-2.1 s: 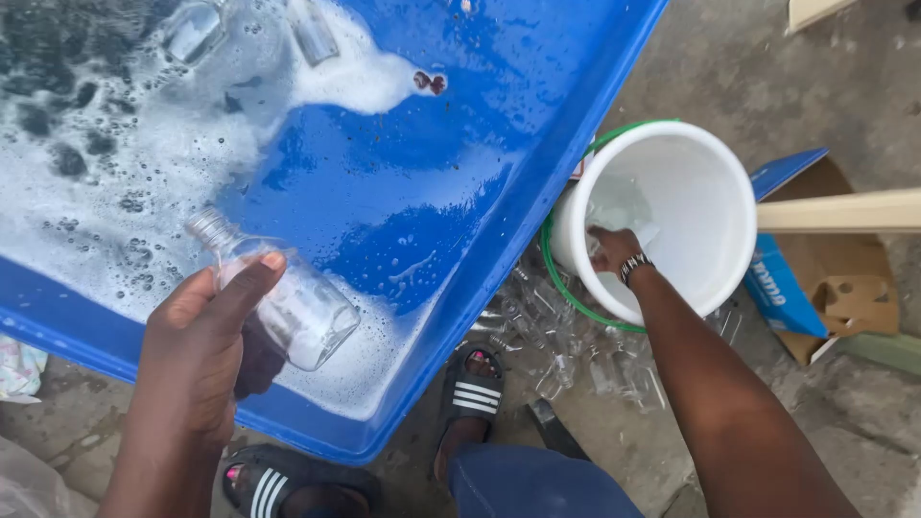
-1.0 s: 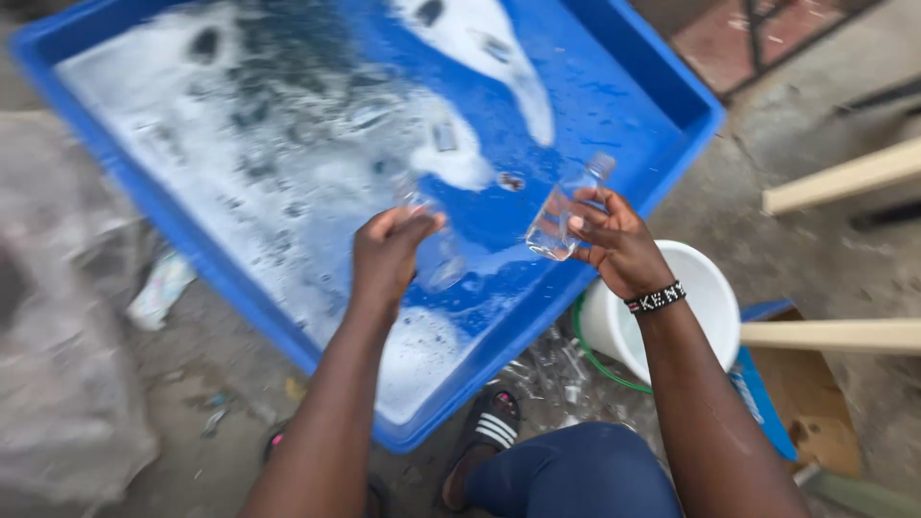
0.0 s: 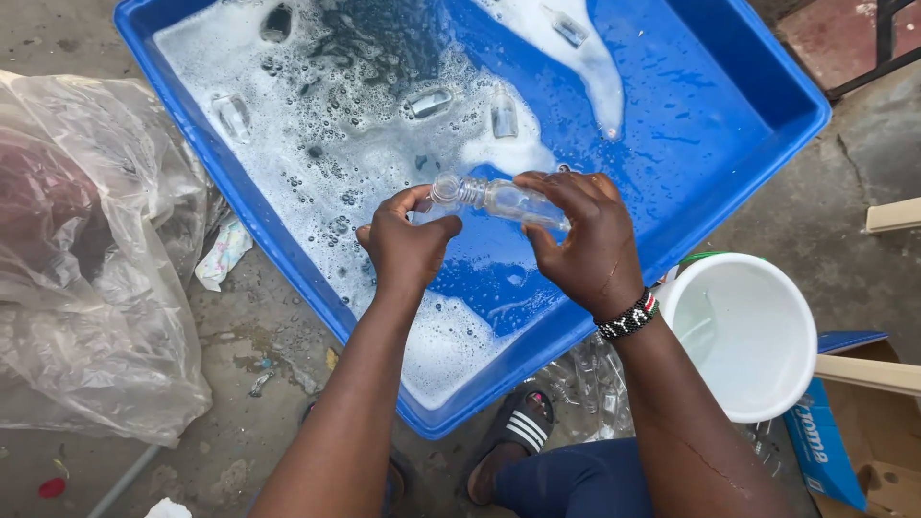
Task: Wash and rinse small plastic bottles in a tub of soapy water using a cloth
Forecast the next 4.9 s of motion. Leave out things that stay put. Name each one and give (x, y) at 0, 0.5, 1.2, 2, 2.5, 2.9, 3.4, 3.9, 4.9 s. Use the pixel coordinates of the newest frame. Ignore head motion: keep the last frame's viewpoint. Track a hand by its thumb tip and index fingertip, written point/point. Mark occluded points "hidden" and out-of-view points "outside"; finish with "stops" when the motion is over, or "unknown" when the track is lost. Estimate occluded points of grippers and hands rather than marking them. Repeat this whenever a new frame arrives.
small clear plastic bottle: (436, 206) (436, 214) (440, 213) (445, 211) (440, 213) (462, 215) (474, 224) (473, 228) (483, 228)
small clear plastic bottle: (521, 203) (532, 188) (538, 177) (539, 182) (544, 170) (566, 160) (575, 157) (559, 153) hidden
maroon cloth: hidden hidden hidden hidden (432, 240) (411, 250) (389, 260) (393, 267) (392, 253)
left hand: (455, 229)/(439, 195) (451, 235)/(439, 204) (463, 235)/(444, 204) (460, 188)/(442, 178) (441, 172)/(435, 176) (502, 222)/(469, 232) (504, 231)/(474, 220) (501, 234)/(471, 214) (512, 240)/(479, 223)
right hand: (528, 226)/(515, 180) (551, 210)/(530, 166) (564, 196)/(534, 157) (557, 191)/(532, 162) (560, 181)/(542, 155) (586, 167)/(555, 152) (611, 167)/(553, 158) (576, 153)/(527, 163) (496, 203)/(506, 204)

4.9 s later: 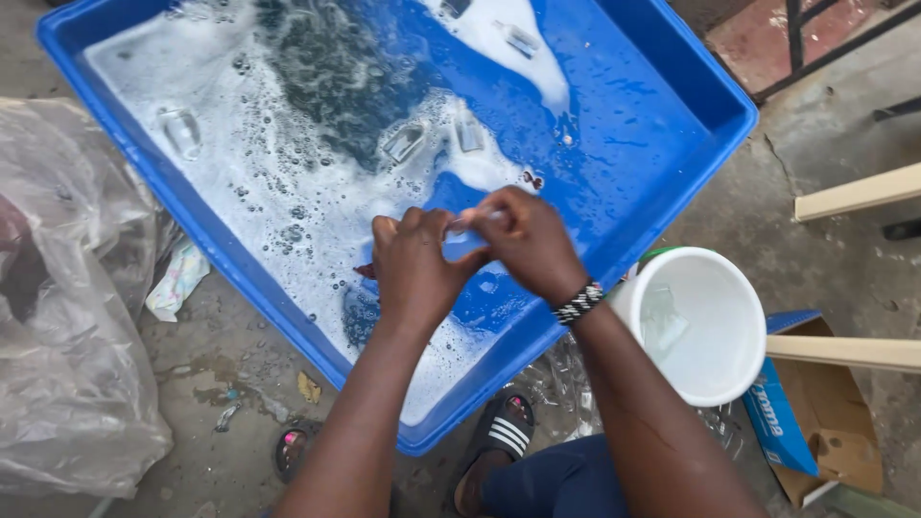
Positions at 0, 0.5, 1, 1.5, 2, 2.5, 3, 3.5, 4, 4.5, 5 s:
small clear plastic bottle: (458, 239) (491, 184) (511, 182) (471, 171) (424, 193) (390, 206) (438, 205) (452, 190) (421, 207) (470, 215) (603, 203)
maroon cloth: (367, 269) (409, 256) (427, 273) (445, 272) (435, 252) (424, 266) (445, 268) hidden hidden hidden (422, 257)
left hand: (486, 249)/(453, 234) (379, 188)/(398, 205) (389, 192)/(425, 218) (427, 180)/(454, 210) (450, 209)/(434, 202) (409, 207)/(414, 212) (450, 218)/(437, 211) (473, 218)/(460, 172) (451, 232)/(439, 202) (464, 241)/(459, 209) (426, 242)/(405, 206)
right hand: (469, 213)/(478, 214) (522, 175)/(537, 174) (543, 173)/(557, 170) (497, 188)/(519, 173) (499, 183)/(480, 203) (484, 170)/(460, 187) (526, 180)/(504, 190) (487, 202)/(483, 212) (511, 165)/(467, 163) (456, 233)/(468, 169) (590, 203)/(610, 175)

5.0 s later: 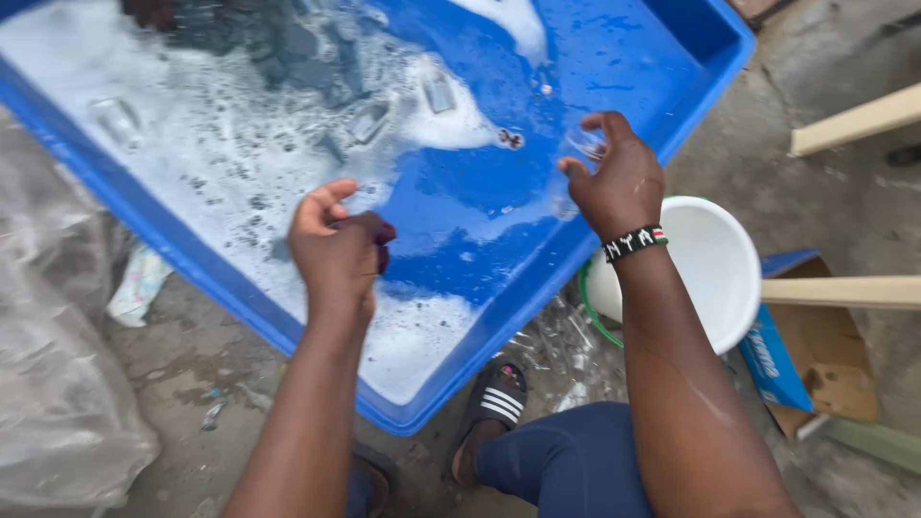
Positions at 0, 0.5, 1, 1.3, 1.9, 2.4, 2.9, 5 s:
maroon cloth: (380, 245) (407, 251) (398, 223) (411, 210) (417, 201) (415, 206) (420, 240) (237, 181)
left hand: (381, 228)/(354, 189) (391, 232)/(394, 196) (385, 225)/(381, 184) (373, 246)/(382, 221) (382, 176)/(389, 154) (366, 188)/(376, 173) (413, 230)/(421, 191) (248, 302)/(226, 264)
right hand: (565, 163)/(585, 128) (459, 197)/(453, 167) (422, 217)/(423, 200) (439, 179)/(444, 169) (452, 166)/(466, 158) (486, 168)/(483, 169) (484, 178)/(483, 179) (307, 213)/(300, 203)

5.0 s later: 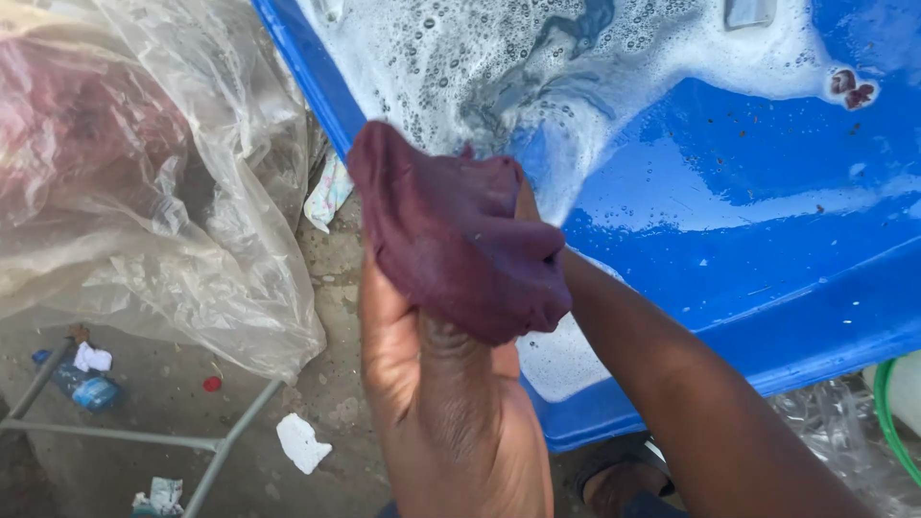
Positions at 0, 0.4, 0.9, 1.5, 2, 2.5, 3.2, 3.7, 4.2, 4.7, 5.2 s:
maroon cloth: (460, 237) (486, 257) (410, 168) (555, 323) (731, 250) (664, 331) (762, 377) (729, 359) (785, 376) (680, 326) (727, 319)
small clear plastic bottle: hidden hidden hidden (895, 369) (777, 353) (749, 419) (803, 455) (772, 473) outside outside (906, 328)
left hand: outside/(410, 392) (468, 284)/(434, 165) (464, 220)/(349, 129) (551, 345)/(475, 232) (722, 326)/(679, 193) (732, 318)/(690, 254) (864, 429)/(882, 274) (775, 327)/(771, 297) (850, 362)/(824, 292) (659, 300)/(707, 318) (812, 338)/(680, 237)
right hand: (498, 162)/(493, 146) (536, 276)/(534, 262) (571, 229)/(576, 215) (851, 411)/outside (687, 379)/(782, 242) (640, 455)/(804, 287) outside/(835, 216) (874, 346)/(827, 414) unknown

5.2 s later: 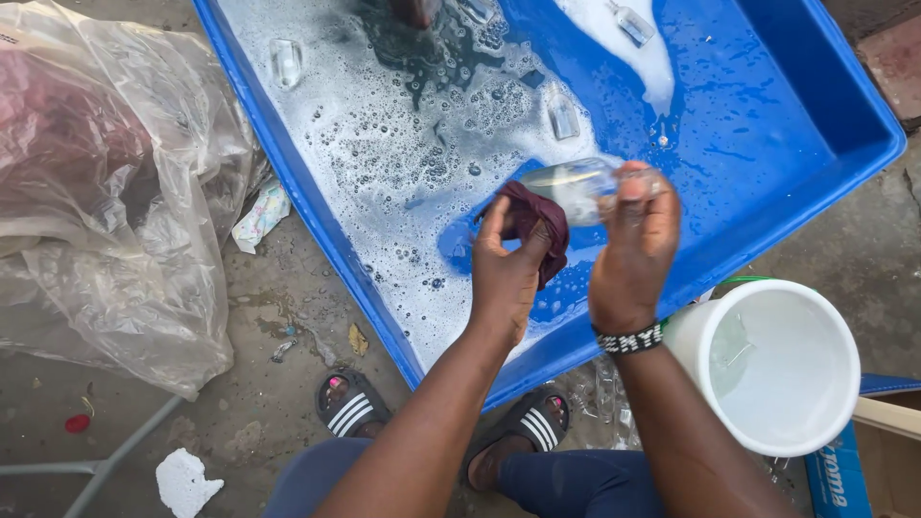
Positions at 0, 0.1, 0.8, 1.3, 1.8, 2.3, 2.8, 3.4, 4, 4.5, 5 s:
maroon cloth: (535, 223) (514, 229) (470, 210) (489, 228) (473, 216) (486, 217) (489, 196) (465, 226) (464, 217) (479, 215) (490, 224)
small clear plastic bottle: (578, 191) (551, 193) (537, 192) (567, 178) (571, 189) (518, 191) (516, 198) (516, 195) (524, 189) (560, 161) (512, 169)
left hand: (558, 209)/(516, 195) (541, 205)/(484, 195) (464, 189)/(473, 213) (477, 194)/(480, 217) (463, 186)/(471, 201) (491, 180)/(478, 171) (503, 185)/(484, 165) (455, 202)/(437, 201) (451, 188)/(441, 175) (464, 182)/(467, 183) (480, 179)/(480, 179)
right hand: (639, 184)/(625, 169) (604, 192)/(592, 173) (616, 190)/(594, 164) (615, 179)/(633, 158) (615, 175)/(628, 165) (598, 180)/(564, 196) (570, 209)/(562, 214) (634, 164)/(613, 146) (596, 185)/(587, 178) (598, 178)/(614, 160) (583, 192)/(584, 177)

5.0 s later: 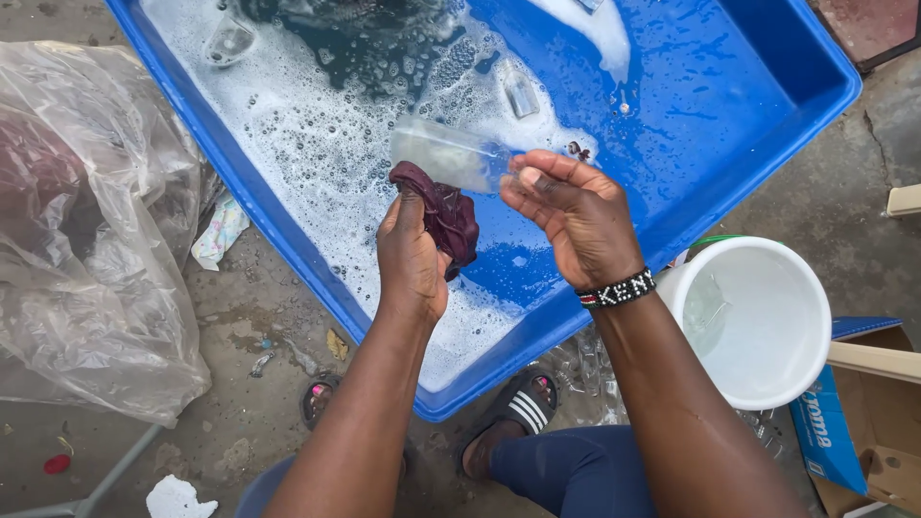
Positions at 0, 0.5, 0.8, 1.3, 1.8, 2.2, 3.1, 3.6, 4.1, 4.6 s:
maroon cloth: (440, 216) (434, 187) (449, 180) (420, 206) (494, 213) (468, 209) (476, 198) (444, 204) (452, 214) (456, 206)
small clear plastic bottle: (453, 157) (437, 135) (458, 138) (431, 150) (563, 134) (541, 145) (565, 133) (528, 150) (542, 145) (560, 139)
left hand: (420, 172)/(426, 170) (455, 176)/(429, 152) (470, 174)/(446, 143) (437, 174)/(421, 158) (497, 214)/(503, 188) (473, 194)/(478, 207) (479, 186)/(487, 186) (443, 174)/(430, 163) (453, 187)/(466, 196) (456, 175)/(470, 177)
right hand: (527, 173)/(529, 157) (499, 183)/(485, 178) (516, 182)/(507, 187) (510, 172)/(507, 150) (563, 136)/(565, 133) (541, 152)/(549, 140) (581, 138)/(571, 124) (524, 164)/(543, 141) (544, 153)/(544, 124) (582, 139)/(567, 134)

